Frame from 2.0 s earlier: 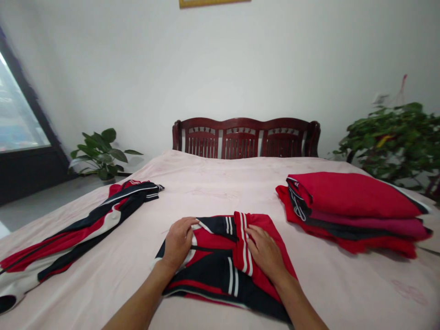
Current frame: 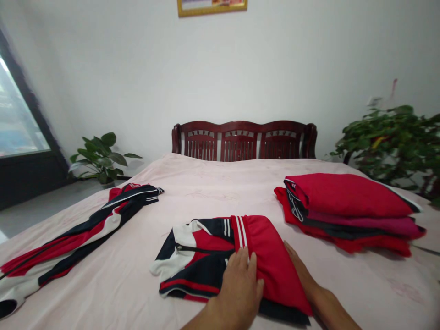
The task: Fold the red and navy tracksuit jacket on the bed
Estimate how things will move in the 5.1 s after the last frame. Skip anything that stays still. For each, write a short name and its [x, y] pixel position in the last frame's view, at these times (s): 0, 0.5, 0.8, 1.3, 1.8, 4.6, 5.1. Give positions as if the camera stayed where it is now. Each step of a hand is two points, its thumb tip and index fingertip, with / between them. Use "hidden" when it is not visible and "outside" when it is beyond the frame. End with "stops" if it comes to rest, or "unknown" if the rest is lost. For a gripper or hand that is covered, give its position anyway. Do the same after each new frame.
red and navy tracksuit jacket: [234, 261] [199, 243] [177, 252] [186, 251] [185, 251] [341, 187] [341, 187]
red, navy and white zip jacket: [79, 238] [79, 238] [79, 238] [79, 238] [79, 238] [79, 238] [64, 241]
left hand: [265, 279]/[258, 252] [192, 249]/[200, 233] [149, 248]/[152, 233] [183, 271]/[192, 248] [179, 268]/[188, 248] [163, 257]/[170, 242] [102, 234]/[91, 221]

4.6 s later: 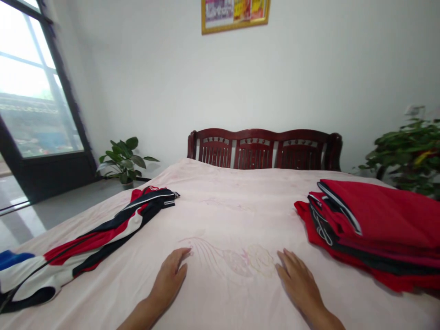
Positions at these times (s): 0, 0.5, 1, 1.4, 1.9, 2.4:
red, navy and white zip jacket: [96, 243] [97, 238] [142, 223] [216, 253] [215, 252] [209, 251]
left hand: [180, 264]/[187, 249] [125, 233]/[116, 219] [152, 199]/[154, 203] [207, 223]/[206, 213] [179, 251]/[187, 229] [229, 205]/[232, 197]
right hand: [279, 260]/[277, 249] [278, 263]/[274, 252] [280, 261]/[275, 252] [294, 252]/[284, 246] [244, 249]/[246, 231] outside/[172, 298]

